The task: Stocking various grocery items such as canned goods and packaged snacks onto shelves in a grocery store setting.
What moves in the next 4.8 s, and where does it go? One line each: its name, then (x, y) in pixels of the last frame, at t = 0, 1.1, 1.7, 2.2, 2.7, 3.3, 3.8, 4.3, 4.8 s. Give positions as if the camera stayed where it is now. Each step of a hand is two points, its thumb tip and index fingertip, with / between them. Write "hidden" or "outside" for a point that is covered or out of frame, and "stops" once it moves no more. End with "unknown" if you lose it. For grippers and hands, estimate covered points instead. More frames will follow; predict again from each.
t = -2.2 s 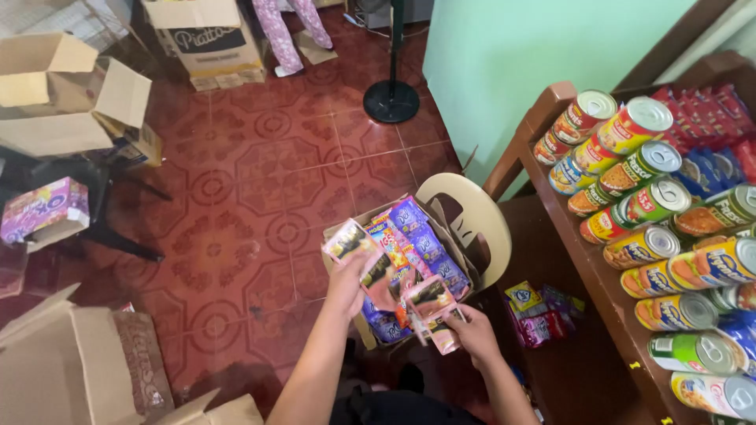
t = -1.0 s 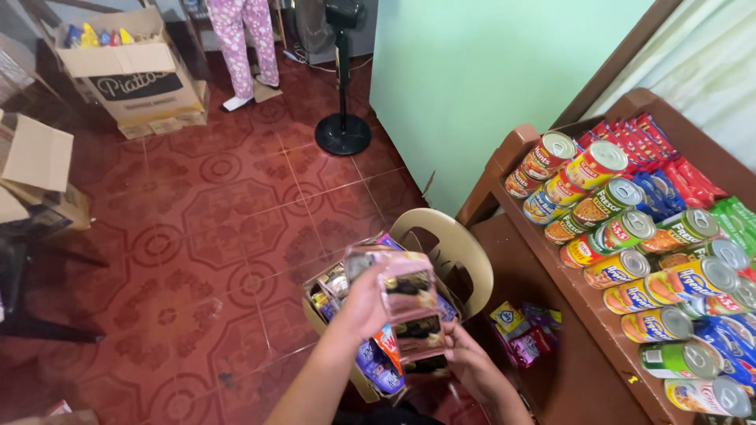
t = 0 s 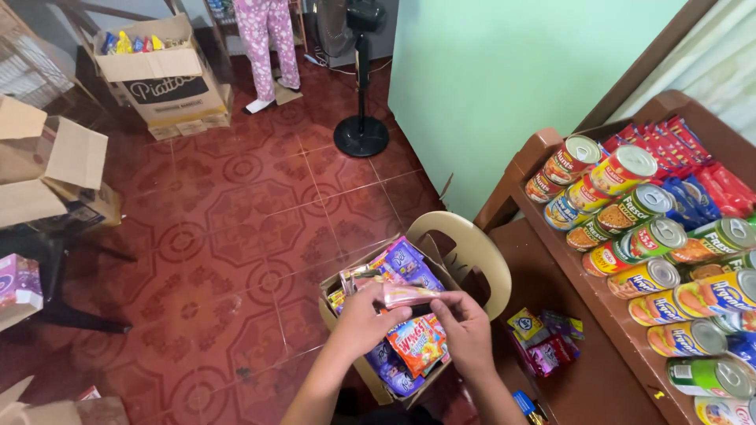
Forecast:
pink Cream Silk sachet strip: (408, 297) (434, 317) (413, 286) (417, 307) (437, 317) (443, 330) (416, 324) (422, 295) (435, 296)
left hand: (406, 312)/(398, 297) (420, 317)/(422, 311) (411, 299)/(411, 294) (390, 291)/(404, 298) (387, 312)/(394, 305) (390, 285)/(423, 288) (415, 313)/(406, 289) (419, 328)/(428, 291) (432, 328)/(431, 303)
right hand: (435, 303)/(435, 300) (445, 321)/(452, 294) (455, 256)/(434, 245) (434, 285)/(428, 274) (458, 296)/(450, 288) (461, 332)/(456, 309) (427, 341)/(443, 300) (435, 304)/(434, 287) (440, 302)/(445, 286)

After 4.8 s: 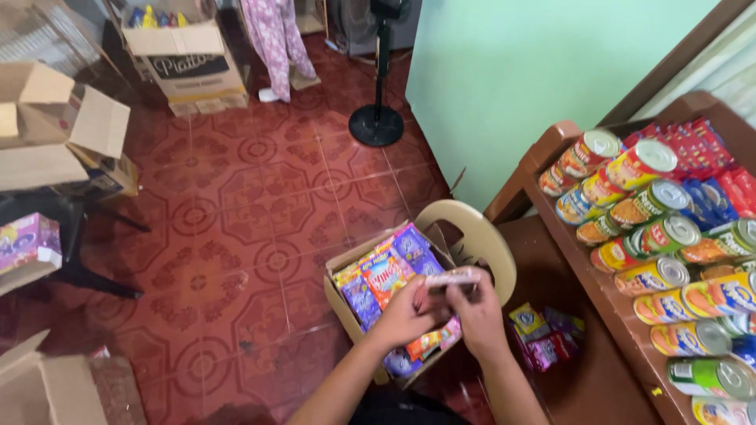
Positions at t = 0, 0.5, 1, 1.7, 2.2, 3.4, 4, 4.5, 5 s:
pink Cream Silk sachet strip: (446, 283) (419, 319) (426, 303) (419, 278) (425, 278) (438, 275) stops
red and purple toothpaste sachet pack: (548, 351) (548, 351) (548, 351) (548, 351) (548, 351) (449, 352) (402, 338) (426, 336) (468, 322)
left hand: (442, 314)/(442, 290) (416, 286)/(407, 276) (423, 268)/(421, 263) (412, 252)/(418, 246) (475, 307)/(477, 302) (450, 354)/(435, 338) (401, 339)/(383, 323) (397, 361)/(398, 343) (449, 381)/(441, 368)
right hand: (451, 289)/(457, 273) (433, 334)/(432, 310) (455, 317)/(454, 301) (435, 313)/(439, 302) (497, 344)/(502, 345) (458, 369)/(456, 350) (405, 362)/(411, 359) (423, 361)/(433, 362) (469, 378)/(466, 379)

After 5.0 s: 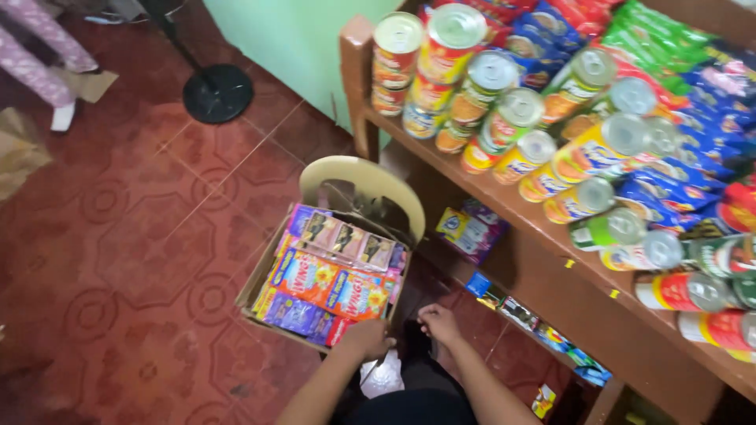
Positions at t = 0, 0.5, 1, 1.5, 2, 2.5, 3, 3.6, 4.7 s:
small yellow sachet pack: (452, 223) (452, 223) (469, 209) (456, 223) (445, 260) (346, 296) (313, 280) (311, 280) (281, 268)
green and purple sachet pack: (483, 215) (483, 215) (497, 192) (479, 193) (475, 217) (402, 277) (346, 292) (333, 292) (320, 286)
left hand: (391, 347)/(383, 334) (461, 302)/(455, 293) (475, 216)/(451, 189) (457, 228)/(451, 218) (450, 260)/(438, 261) (347, 301)/(343, 292) (310, 283)/(295, 276) (308, 296)/(311, 284) (454, 249)/(453, 236)
right hand: (422, 316)/(420, 318) (477, 284)/(476, 285) (494, 205)/(504, 195) (489, 195)/(497, 185) (475, 245)/(485, 225) (410, 287)/(411, 271) (362, 298)/(359, 284) (346, 311)/(342, 295) (483, 262)/(487, 265)

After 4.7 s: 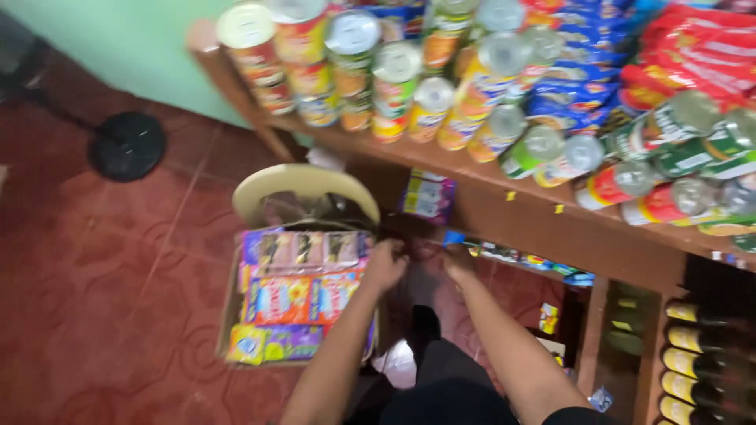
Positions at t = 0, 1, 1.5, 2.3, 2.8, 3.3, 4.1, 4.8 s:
pink, white and yellow shampoo sachet strip: (428, 196) (429, 235) (359, 343) outside (271, 417) outside outside outside
left hand: (405, 256)/(400, 243) (415, 256)/(412, 241) (343, 356)/(335, 324) outside/(251, 397) (250, 400)/(243, 378) outside/(202, 402) outside outside
right hand: (442, 249)/(447, 250) (442, 255)/(442, 241) (373, 327)/(367, 305) (304, 378)/(296, 367) (315, 371)/(308, 377) outside (220, 405)/(217, 395) outside

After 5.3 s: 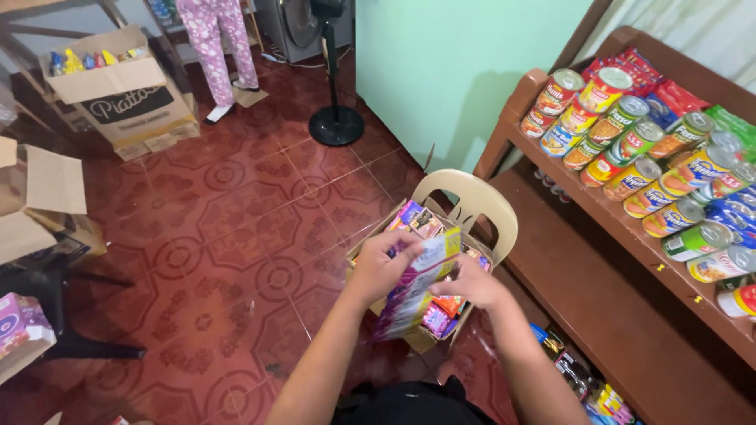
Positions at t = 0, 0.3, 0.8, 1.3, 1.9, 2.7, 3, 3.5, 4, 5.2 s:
pink, white and yellow shampoo sachet strip: (418, 283) (417, 247) (428, 262) (429, 271) (420, 274) (421, 333) (422, 308) (463, 303) (443, 296) (408, 250)
left hand: (422, 253)/(423, 251) (392, 257)/(390, 225) (400, 255)/(417, 257) (410, 246)/(416, 238) (393, 239)/(403, 238) (410, 313)/(411, 297) (420, 309)/(409, 286) (451, 303)/(440, 283) (420, 284)/(416, 278) (388, 246)/(384, 234)
right hand: (432, 291)/(424, 269) (427, 251)/(421, 240) (440, 253)/(432, 237) (444, 262)/(449, 214) (432, 266)/(428, 250) (435, 332)/(432, 319) (454, 317)/(464, 317) (482, 309)/(477, 298) (459, 298)/(455, 288) (422, 269)/(424, 266)

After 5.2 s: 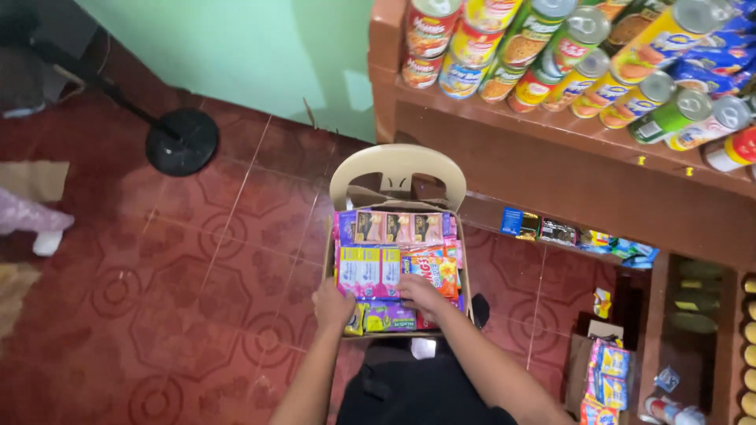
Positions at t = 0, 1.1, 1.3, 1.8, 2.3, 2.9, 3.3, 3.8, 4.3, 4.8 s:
pink, white and yellow shampoo sachet strip: (370, 273) (390, 279) stops
left hand: (348, 292)/(335, 277) (565, 361)/(560, 335) (595, 383)/(588, 362) (597, 387)/(584, 365) (592, 404)/(582, 376) (587, 389)/(581, 387) (597, 374)/(590, 359) (545, 331)/(540, 324) (521, 293)/(517, 280) (518, 281)/(517, 269)
right hand: (397, 286)/(397, 279) (600, 367)/(591, 352) (636, 381)/(615, 367) (635, 396)/(606, 380) (657, 415)/(625, 392) (625, 409)/(606, 395) (606, 388)/(600, 373) (556, 335)/(554, 327) (522, 297)/(519, 293) (528, 285)/(525, 281)

